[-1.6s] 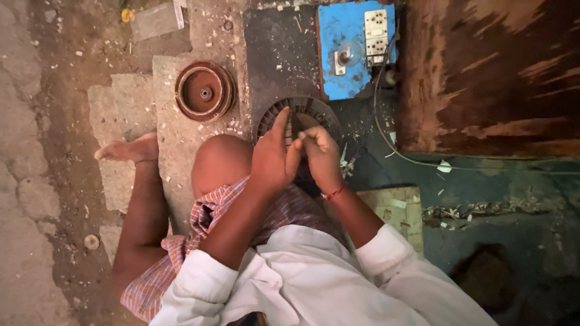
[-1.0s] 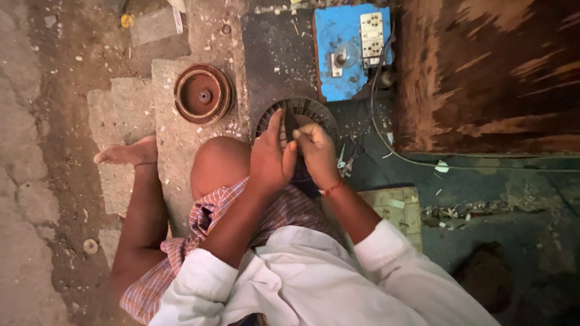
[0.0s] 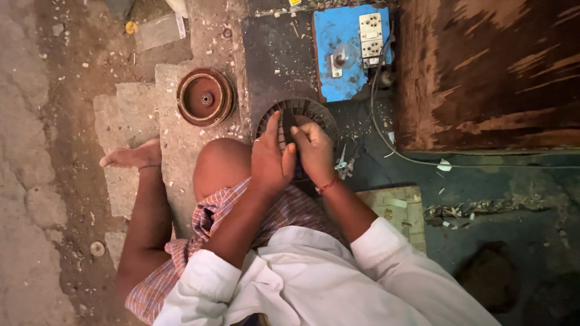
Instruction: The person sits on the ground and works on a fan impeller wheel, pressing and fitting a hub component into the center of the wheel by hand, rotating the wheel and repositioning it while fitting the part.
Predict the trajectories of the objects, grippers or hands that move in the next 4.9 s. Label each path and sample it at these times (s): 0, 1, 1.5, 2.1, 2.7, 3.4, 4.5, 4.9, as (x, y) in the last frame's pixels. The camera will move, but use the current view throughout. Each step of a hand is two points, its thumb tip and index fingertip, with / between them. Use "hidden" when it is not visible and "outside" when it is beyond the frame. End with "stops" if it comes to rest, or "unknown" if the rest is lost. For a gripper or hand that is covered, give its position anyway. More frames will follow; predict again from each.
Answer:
left hand: (295, 143)/(276, 111) (293, 141)/(274, 111) (296, 142)/(274, 111) (293, 142)/(273, 110) (294, 141)/(273, 110) (285, 141)/(264, 110) (276, 130)/(276, 114) (289, 141)/(270, 114)
right hand: (295, 130)/(295, 133) (295, 131)/(296, 134) (298, 132)/(297, 133) (298, 134)/(297, 134) (295, 128)/(298, 131) (299, 123)/(294, 128) (307, 128)/(302, 125) (310, 129)/(305, 124)

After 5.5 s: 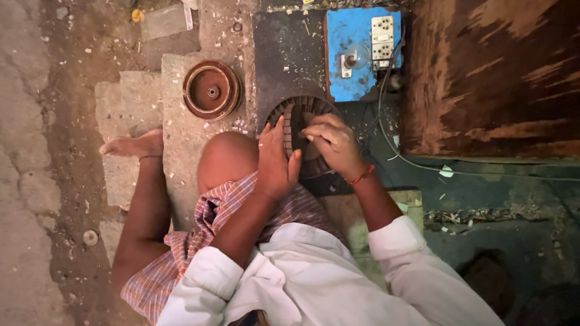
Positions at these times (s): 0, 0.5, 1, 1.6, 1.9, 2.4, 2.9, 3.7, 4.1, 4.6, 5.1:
right hand: (309, 136)/(306, 131) (305, 136)/(307, 128) (305, 137)/(304, 129) (300, 131)/(299, 129) (300, 129)/(300, 127) (301, 131)/(301, 125) (301, 131)/(301, 122) (303, 124)/(302, 118) (303, 130)/(302, 122) stops

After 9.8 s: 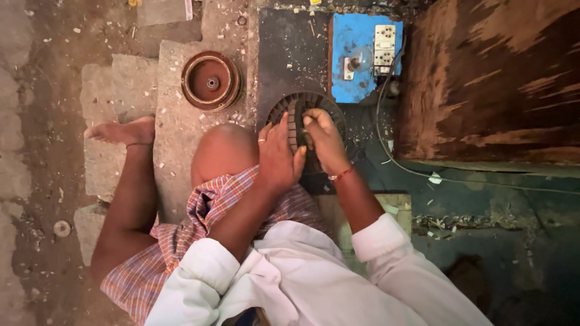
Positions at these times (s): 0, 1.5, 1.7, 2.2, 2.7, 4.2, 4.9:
left hand: (304, 148)/(284, 114) (314, 161)/(294, 124) (302, 125)/(291, 107) (293, 136)/(284, 105) (298, 137)/(286, 105) stops
right hand: (307, 118)/(303, 115) (309, 134)/(307, 128) (305, 137)/(305, 131) (300, 136)/(299, 129) (302, 127)/(301, 123) (300, 124)/(299, 115) (301, 124)/(301, 117)

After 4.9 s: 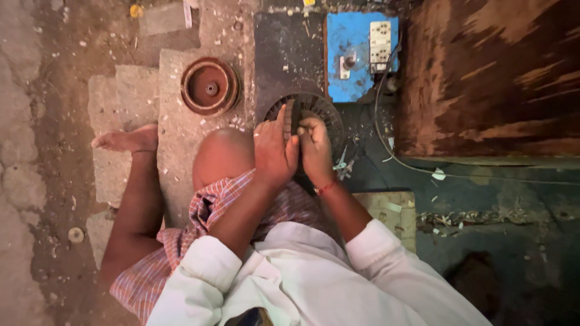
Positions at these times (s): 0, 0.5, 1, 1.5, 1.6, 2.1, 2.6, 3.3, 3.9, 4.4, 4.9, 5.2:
left hand: (296, 136)/(282, 105) (294, 136)/(280, 106) (294, 136)/(281, 106) (296, 135)/(280, 106) (295, 135)/(280, 106) (296, 136)/(280, 106) (298, 137)/(280, 107) (298, 135)/(280, 106) (298, 136)/(280, 106) (305, 142)/(282, 108) (289, 136)/(269, 109) (288, 136)/(270, 110)

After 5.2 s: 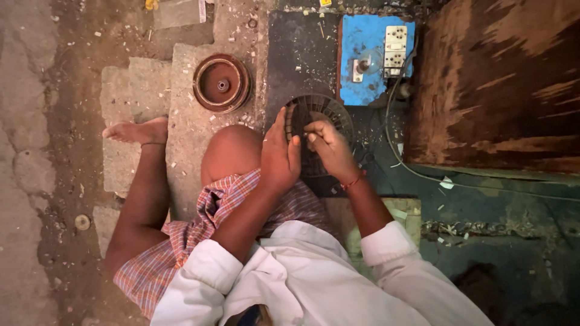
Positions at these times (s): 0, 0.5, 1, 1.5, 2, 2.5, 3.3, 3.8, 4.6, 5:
left hand: (297, 137)/(280, 109) (299, 135)/(283, 107) (297, 135)/(282, 108) (301, 138)/(282, 110) (305, 143)/(284, 114) (306, 141)/(285, 111) (308, 141)/(285, 112) (306, 141)/(283, 112) (312, 148)/(290, 120) (298, 117)/(291, 102)
right hand: (311, 135)/(307, 129) (310, 135)/(307, 129) (306, 134)/(307, 127) (308, 134)/(309, 124) (311, 131)/(307, 130) (310, 126)/(307, 125) (311, 123)/(306, 116) (307, 121)/(305, 115) (308, 120)/(304, 109) (307, 134)/(305, 120)

